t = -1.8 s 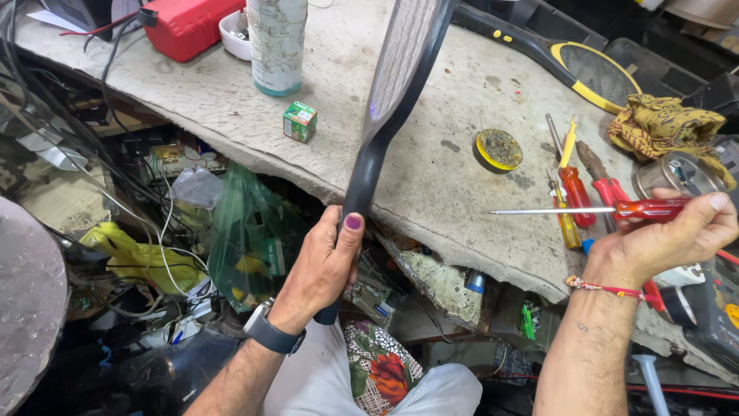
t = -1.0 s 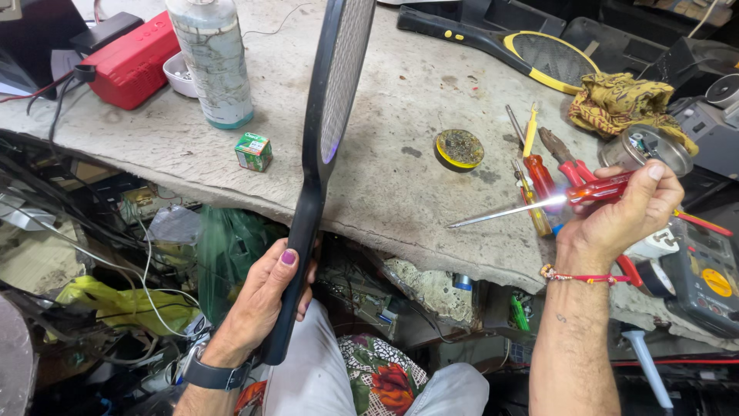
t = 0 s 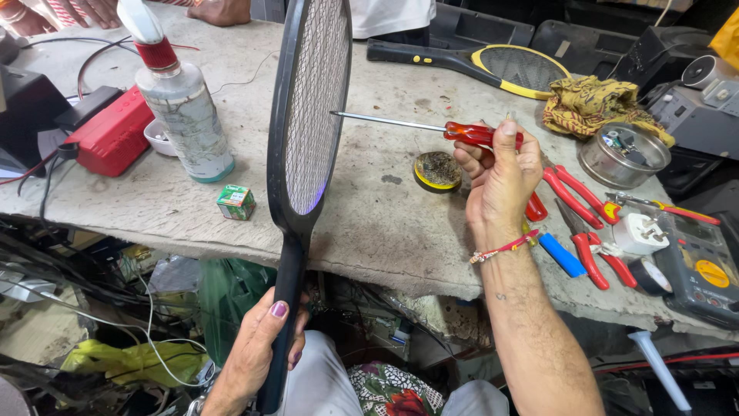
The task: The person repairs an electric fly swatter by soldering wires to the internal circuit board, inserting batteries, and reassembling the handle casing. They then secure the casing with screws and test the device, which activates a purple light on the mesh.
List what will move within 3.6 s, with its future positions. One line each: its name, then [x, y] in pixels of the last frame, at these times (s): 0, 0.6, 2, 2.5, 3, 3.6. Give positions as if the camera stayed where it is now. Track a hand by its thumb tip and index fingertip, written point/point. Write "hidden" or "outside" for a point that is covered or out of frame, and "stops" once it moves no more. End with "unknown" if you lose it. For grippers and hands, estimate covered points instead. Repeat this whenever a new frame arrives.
dark gray electric fly swatter: [300, 194] [299, 196] [342, 197] [340, 196] stops
long red-handled screwdriver: [445, 129] [445, 125] [727, 118] [503, 101] [506, 96] [518, 74]
left hand: [281, 304]/[306, 302] [280, 304]/[305, 301] [307, 313]/[277, 287] [305, 307]/[273, 283] stops
right hand: [511, 123]/[503, 126] [510, 122]/[503, 125] outside [581, 109]/[643, 85] [585, 109]/[649, 81] [613, 82]/[664, 53]

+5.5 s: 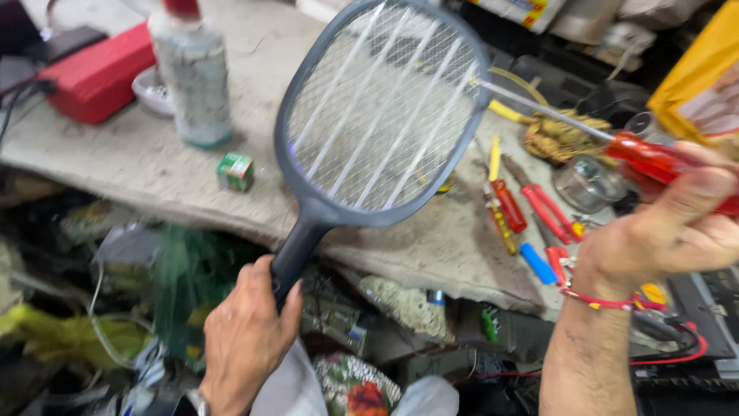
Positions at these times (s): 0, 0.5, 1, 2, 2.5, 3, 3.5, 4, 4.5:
dark gray electric fly swatter: [344, 179] [355, 176] [359, 169] [352, 164] [356, 172] [362, 171] [377, 65] [297, 31] [316, 39]
long red-handled screwdriver: [618, 143] [586, 195] [567, 227] [568, 230] [537, 216] [495, 207] [613, 256] [550, 243] [546, 247]
left hand: [301, 286]/[271, 257] [315, 305]/[292, 258] [322, 296]/[304, 252] [328, 295]/[309, 245] [329, 290]/[303, 249] [330, 291]/[302, 251] [351, 204]/[318, 154] [351, 95]/[296, 65] [372, 86]/[331, 51]

